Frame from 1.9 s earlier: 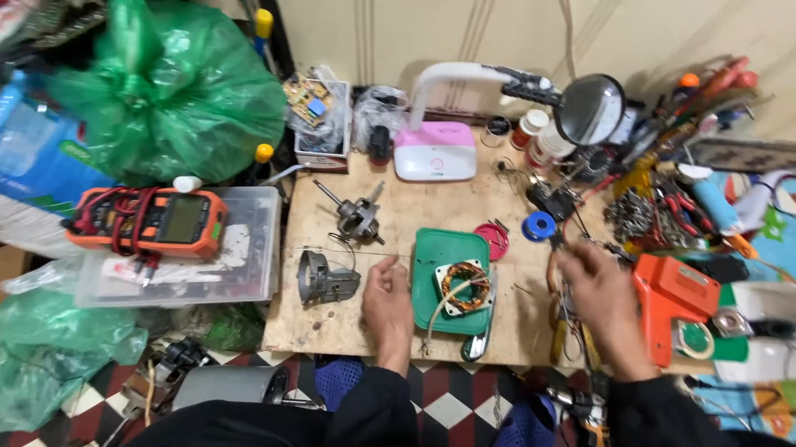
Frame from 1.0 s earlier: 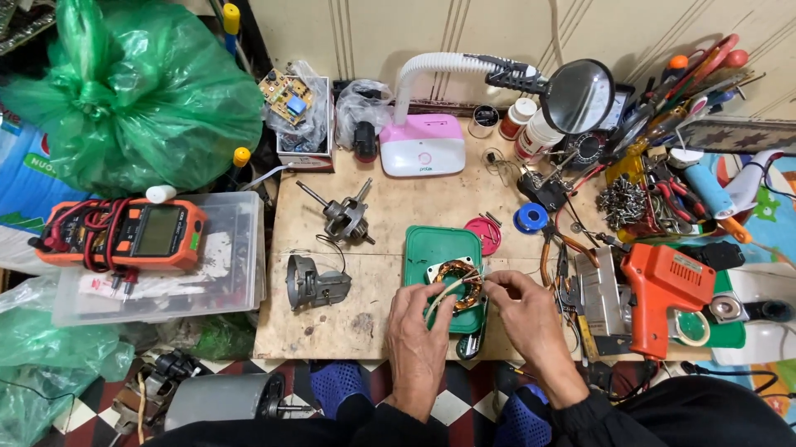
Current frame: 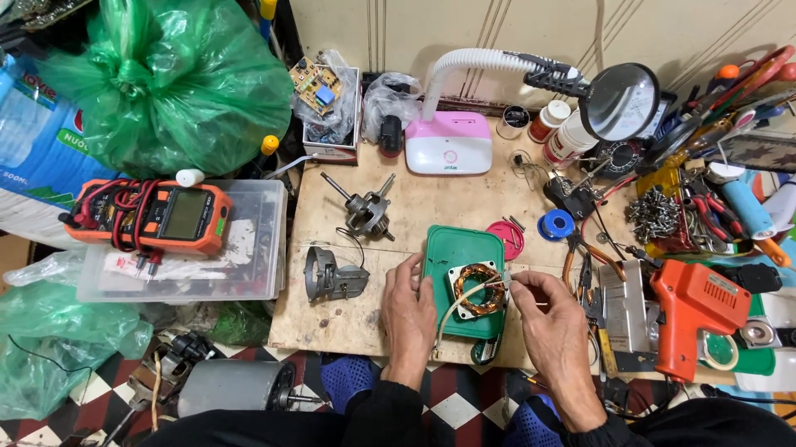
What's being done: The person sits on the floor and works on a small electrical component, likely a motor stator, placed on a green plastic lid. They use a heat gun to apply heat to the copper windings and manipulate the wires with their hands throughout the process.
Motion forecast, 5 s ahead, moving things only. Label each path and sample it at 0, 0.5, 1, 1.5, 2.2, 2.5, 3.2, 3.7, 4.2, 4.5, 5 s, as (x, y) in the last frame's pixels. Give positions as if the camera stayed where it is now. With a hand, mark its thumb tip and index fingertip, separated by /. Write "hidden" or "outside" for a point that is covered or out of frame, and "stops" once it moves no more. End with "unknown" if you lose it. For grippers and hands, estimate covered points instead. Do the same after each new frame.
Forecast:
left hand: (427, 281)/(420, 257) (427, 278)/(425, 255) (439, 277)/(433, 255) (445, 271)/(443, 265) (448, 264)/(450, 257) (447, 266)/(446, 265) (442, 269)/(449, 274) (438, 259)/(451, 270) (434, 271)/(438, 273) (434, 273)/(439, 274) (483, 298)/(479, 286)
right hand: (515, 285)/(511, 280) (674, 280)/(665, 260) (663, 276)/(656, 272) (650, 282)/(640, 274) (641, 285)/(634, 275) (637, 286)/(631, 276) (630, 287)/(624, 278) (619, 288)/(610, 279) (607, 290)/(600, 284) (608, 292)/(602, 288) (536, 309)/(527, 300)

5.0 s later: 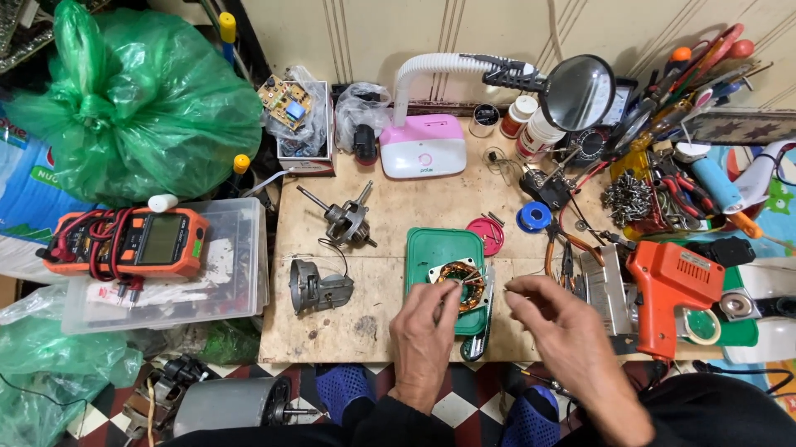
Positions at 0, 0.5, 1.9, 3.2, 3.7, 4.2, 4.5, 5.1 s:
left hand: (459, 295)/(454, 284) (462, 304)/(464, 292) (465, 303)/(463, 293) (468, 317)/(459, 307) (464, 316)/(463, 314) stops
right hand: (508, 301)/(501, 293) (473, 302)/(466, 304) (477, 299)/(468, 290) (475, 300)/(467, 307) (475, 304)/(468, 311) stops

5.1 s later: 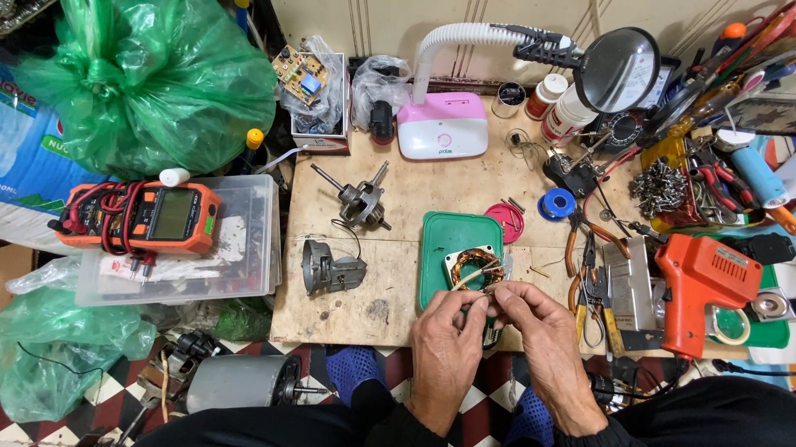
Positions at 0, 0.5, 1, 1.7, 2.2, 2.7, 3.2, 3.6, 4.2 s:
left hand: (483, 303)/(484, 300) (481, 301)/(487, 306) (479, 301)/(485, 311) (483, 302)/(486, 308) (480, 284)/(485, 277) (486, 280)/(487, 275) stops
right hand: (499, 291)/(486, 292) (498, 292)/(486, 292) (496, 294)/(487, 294) (491, 295)/(487, 293) (497, 285)/(491, 281) (502, 282)/(500, 271) (501, 280)/(500, 272) (501, 280)/(503, 273) (504, 279)/(507, 274)

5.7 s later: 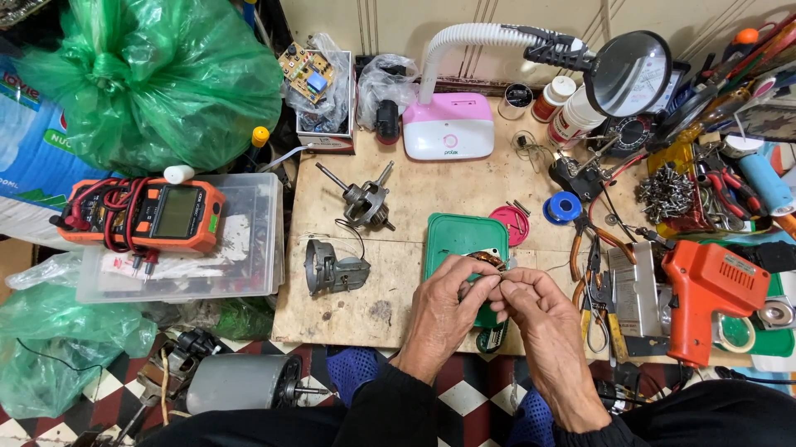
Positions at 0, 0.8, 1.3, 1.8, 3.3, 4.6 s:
orange soldering gun: (709, 283) (709, 283) (709, 283) (709, 283) (709, 283) (783, 293)
left hand: (494, 280)/(495, 275) (492, 287)/(493, 279) (490, 299)/(482, 293) (477, 295)/(480, 287) (482, 292)/(480, 291) (482, 285)/(478, 281)
right hand: (505, 285)/(502, 276) (504, 278)/(493, 287) (499, 283)/(494, 283) (502, 282)/(494, 280) (497, 282)/(487, 282) (736, 310)/(697, 311)

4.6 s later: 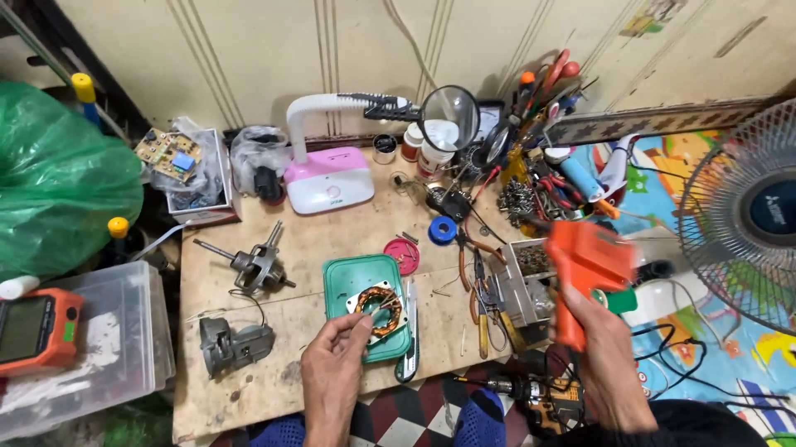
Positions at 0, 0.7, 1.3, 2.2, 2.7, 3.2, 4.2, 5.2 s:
orange soldering gun: (587, 266) (591, 269) (619, 286) (480, 356) stops
right hand: (568, 286)/(547, 294) (560, 289)/(559, 310) (573, 300)/(574, 302) (444, 393)/(463, 357) (444, 383)/(461, 364) (449, 383)/(456, 392) (444, 379)/(450, 389) (443, 377)/(449, 391)

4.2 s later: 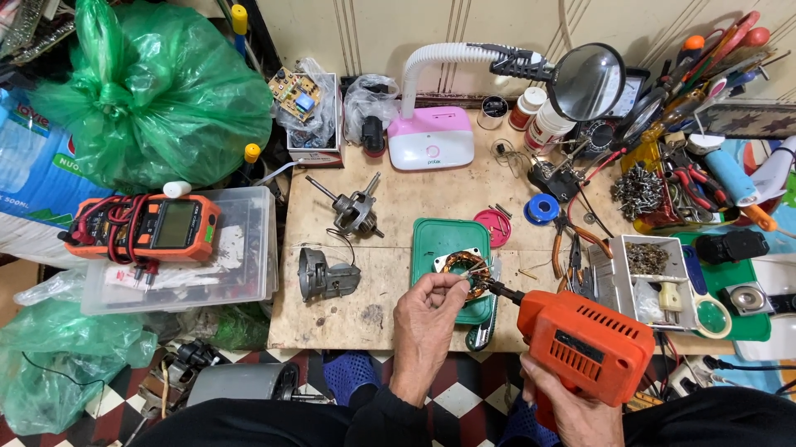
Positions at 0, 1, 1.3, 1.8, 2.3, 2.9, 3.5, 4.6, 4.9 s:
orange soldering gun: (585, 345) (584, 343) (584, 343) (585, 343) (589, 343) (642, 328) (689, 281) (680, 277) (689, 278)
left hand: (465, 284)/(466, 284) (465, 287)/(465, 284) (465, 287)/(463, 284) (464, 286)/(465, 282) (467, 286)/(467, 283) (448, 276)/(450, 278) (430, 267)/(438, 271) (411, 271)/(420, 272) (404, 273)/(412, 273)
right hand: (528, 354)/(533, 366) (527, 353)/(530, 367) (527, 353)/(529, 363) (528, 352)/(529, 365) (529, 351)/(530, 359) (582, 330)/(582, 324) (660, 273)/(653, 274) (656, 288)/(693, 306) (580, 276)/(586, 270)

